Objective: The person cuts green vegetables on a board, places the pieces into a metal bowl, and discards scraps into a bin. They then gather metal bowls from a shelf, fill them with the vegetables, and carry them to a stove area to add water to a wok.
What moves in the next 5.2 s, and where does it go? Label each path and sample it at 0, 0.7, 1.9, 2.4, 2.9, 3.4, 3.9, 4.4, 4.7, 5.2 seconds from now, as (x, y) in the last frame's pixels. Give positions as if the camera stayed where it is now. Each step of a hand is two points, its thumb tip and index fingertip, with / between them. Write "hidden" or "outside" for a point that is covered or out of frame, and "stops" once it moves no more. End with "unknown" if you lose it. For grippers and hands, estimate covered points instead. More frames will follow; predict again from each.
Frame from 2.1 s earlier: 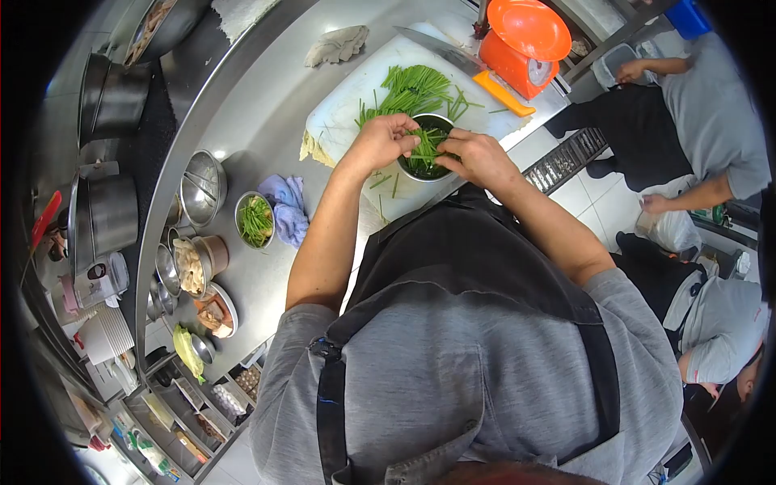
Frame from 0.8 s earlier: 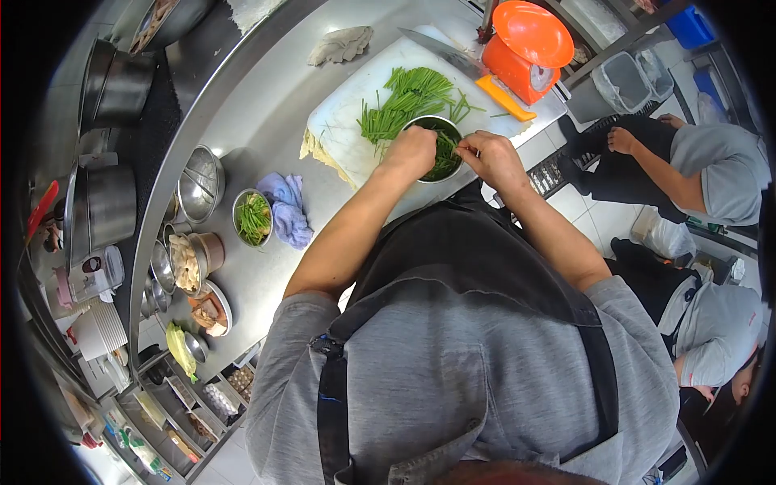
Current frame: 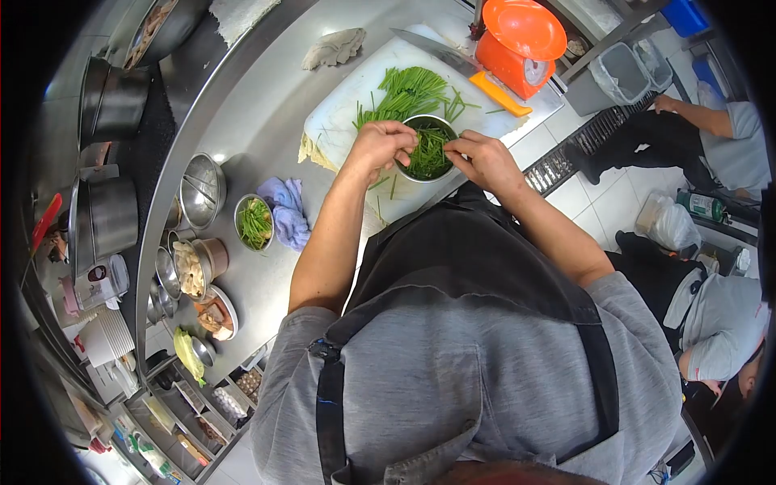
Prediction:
small bunch of yellowish vegetable scraps: hidden hidden (446, 134) (423, 146) (433, 145) (427, 135) (461, 147) (453, 152) (459, 155) (461, 149)
left hand: (414, 141)/(414, 139) (418, 137)/(417, 135) (401, 137)/(402, 136) (413, 133)/(413, 132) (415, 137)/(414, 137) (417, 136)/(420, 134) (380, 211)/(367, 215) (379, 187)/(375, 185) (390, 191)/(384, 188) (390, 156)/(387, 154)
right hand: (452, 155)/(451, 149) (434, 148)/(440, 150) (447, 142)/(450, 135) (428, 153)/(429, 154) (436, 150)/(436, 152) (431, 143)/(434, 143) (460, 151)/(461, 152) (454, 158)/(457, 155) (461, 161)/(465, 159) (463, 157)/(466, 156)

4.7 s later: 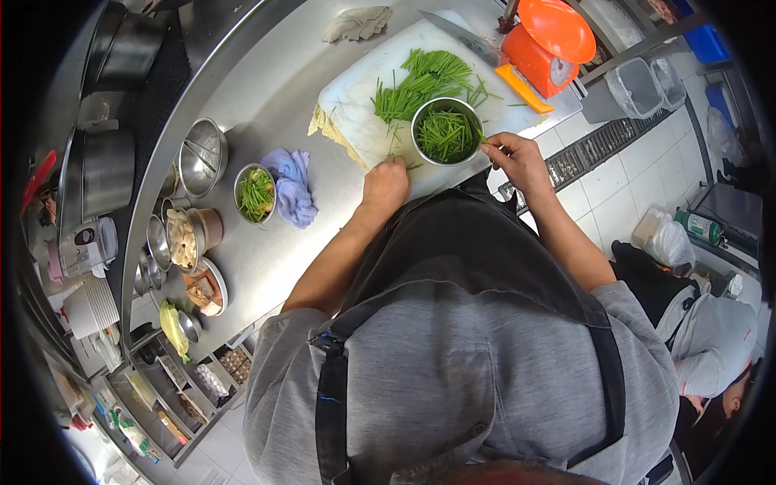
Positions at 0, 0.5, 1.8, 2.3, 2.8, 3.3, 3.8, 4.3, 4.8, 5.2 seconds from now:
small bunch of yellowish vegetable scraps: (483, 142) (486, 137) (469, 114) (491, 124) (493, 127) (462, 118) (462, 114) (451, 114) (460, 117) (457, 117)
left hand: (405, 172)/(398, 168) (414, 134)/(410, 132) (467, 114)/(464, 118) (449, 125)/(445, 125) (447, 130)/(439, 130) (453, 132)/(449, 135) (451, 131)/(446, 135) (450, 134)/(445, 137) (447, 126)/(445, 132) (449, 135)/(449, 131)
right hand: (484, 148)/(487, 148) (487, 145)/(489, 145) (472, 122)/(469, 125) (489, 130)/(490, 136) (492, 135)/(493, 140) (465, 126)/(465, 129) (464, 121)/(464, 123) (455, 124)/(458, 129) stops

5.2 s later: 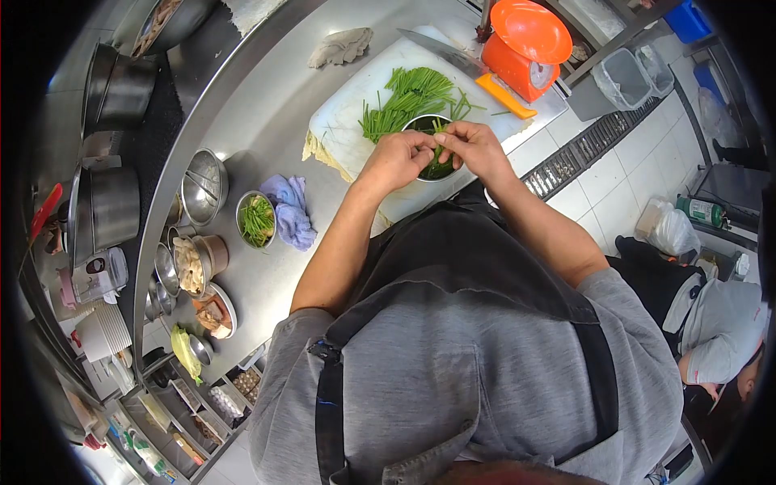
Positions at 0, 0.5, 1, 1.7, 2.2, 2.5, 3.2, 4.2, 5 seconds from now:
small bunch of yellowish vegetable scraps: (438, 133) (454, 124) (456, 114) (479, 135) (477, 134) (480, 133) (464, 125) (491, 135) (478, 121)
bunch of cut green stalks: (411, 95) (411, 95) (411, 95) (411, 95) (411, 95) (411, 95) (411, 95) (411, 95) (393, 75)
left hand: (432, 152)/(431, 148) (442, 130)/(443, 117) (441, 125)/(444, 115) (413, 163)/(428, 155) (413, 136)/(417, 129) (459, 156)/(460, 148) (449, 130)/(444, 127) (426, 88)/(400, 74) (395, 75)/(389, 62)
right hand: (439, 136)/(440, 142) (457, 122)/(458, 131) (461, 110)/(460, 116) (480, 133)/(482, 140) (477, 133)/(479, 139) (481, 132)/(483, 137) (467, 129)/(467, 136) (490, 145)/(494, 153) (480, 127)/(487, 133)

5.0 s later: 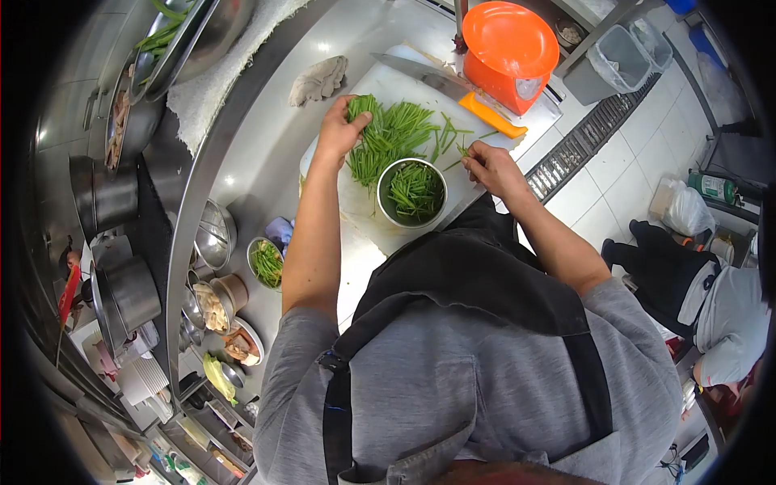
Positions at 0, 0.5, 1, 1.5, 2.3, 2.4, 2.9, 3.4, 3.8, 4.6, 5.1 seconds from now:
small bunch of yellowish vegetable scraps: (462, 154) (455, 163) (456, 163) (456, 166) (457, 166) (456, 168) (457, 166) (459, 165) (455, 167) (456, 171) (459, 172)
bunch of cut green stalks: (366, 119) (410, 189) (393, 142) (393, 142) (393, 142) (393, 142) (393, 142) (403, 118) (361, 132) (418, 195) (387, 147)
left hand: (370, 116)/(362, 101) (403, 186)/(402, 165) (385, 178)/(387, 161) (426, 198)/(426, 177) (401, 199)/(406, 184) (408, 198)/(413, 182) (397, 122)/(376, 113) (402, 120)/(394, 103) (375, 120)/(369, 103) (409, 208)/(419, 189) (370, 172)/(350, 164)
right hand: (465, 160)/(473, 165) (459, 171)/(467, 173) (459, 173)/(468, 174) (458, 174)/(467, 175) (459, 177)/(467, 178) (458, 178)/(467, 179) (460, 177)/(468, 178) (463, 177)/(470, 177) (457, 177)/(466, 178) (459, 181)/(467, 185) (461, 182)/(470, 186)

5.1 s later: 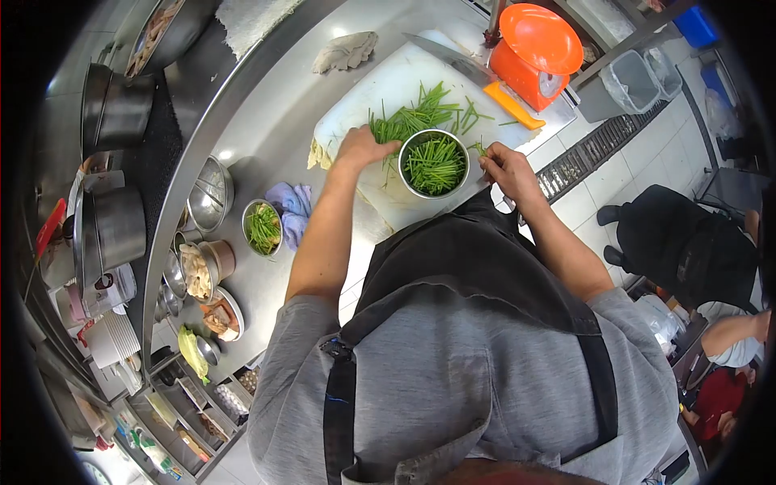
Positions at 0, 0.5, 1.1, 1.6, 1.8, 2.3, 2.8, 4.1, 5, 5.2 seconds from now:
small bunch of yellowish vegetable scraps: (480, 150) (481, 147) (478, 147) (477, 147) (477, 146) (478, 148) (484, 153) (566, 149) (624, 178) (649, 141)
bunch of cut green stalks: (410, 120) (368, 122) (357, 131) (379, 125) (383, 122) (398, 136) (440, 160) hidden (415, 122) (415, 122)
left hand: (389, 141)/(369, 132) (374, 131)/(365, 115) (356, 124)/(353, 118) (375, 135)/(353, 120) (384, 134)/(365, 117) (400, 139)/(392, 114) (421, 169)/(436, 148) (641, 137)/(686, 89) (594, 180)/(602, 158) (640, 144)/(640, 130)
right hand: (482, 160)/(489, 165) (483, 157)/(490, 163) (481, 157)/(488, 164) (479, 157)/(487, 163) (480, 157)/(487, 163) (480, 157)/(488, 164) (486, 163)/(492, 168) (563, 157)/(564, 163) (626, 178)/(626, 185) (649, 141)/(649, 147)

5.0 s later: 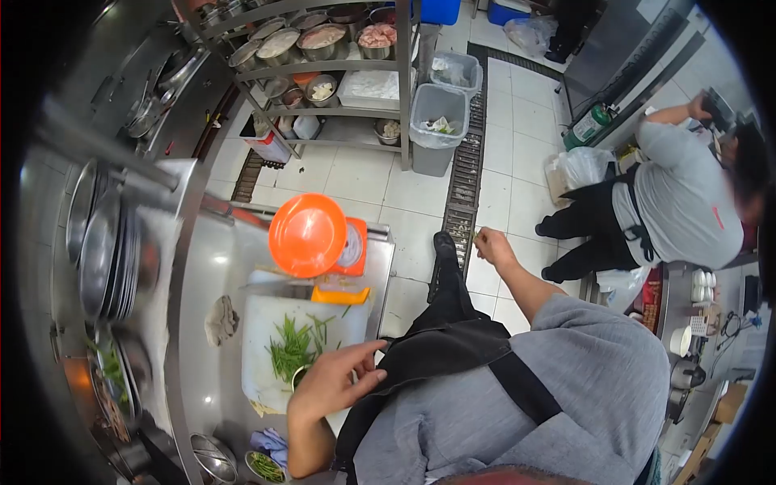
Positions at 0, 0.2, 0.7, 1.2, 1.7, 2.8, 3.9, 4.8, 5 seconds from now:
small metal bowl of cut greens: (301, 377) (301, 377) (301, 377) (301, 377) (301, 377) (230, 322) (242, 324) stops
small bunch of yellowish vegetable scraps: (474, 240) (474, 176) (452, 75) hidden hidden hidden hidden hidden hidden
bunch of cut green stalks: (292, 348) (292, 348) (292, 348) (292, 348) (292, 348) (292, 348) (308, 342) (271, 356) (247, 338)
left hand: (382, 373)/(382, 342) (426, 262)/(422, 241) (448, 158)/(438, 154) (446, 182)/(439, 182) (320, 403)/(311, 394) (277, 404)/(275, 404) (308, 362)/(282, 349) (273, 369)/(261, 362) (253, 357)/(241, 352)
right hand: (475, 238)/(480, 243) (474, 175)/(478, 180) (452, 77)/(453, 76) (461, 144)/(466, 143) (410, 283)/(414, 276) (250, 329)/(242, 316) (334, 318)/(335, 313) (266, 316)/(254, 311) (270, 325)/(260, 320)

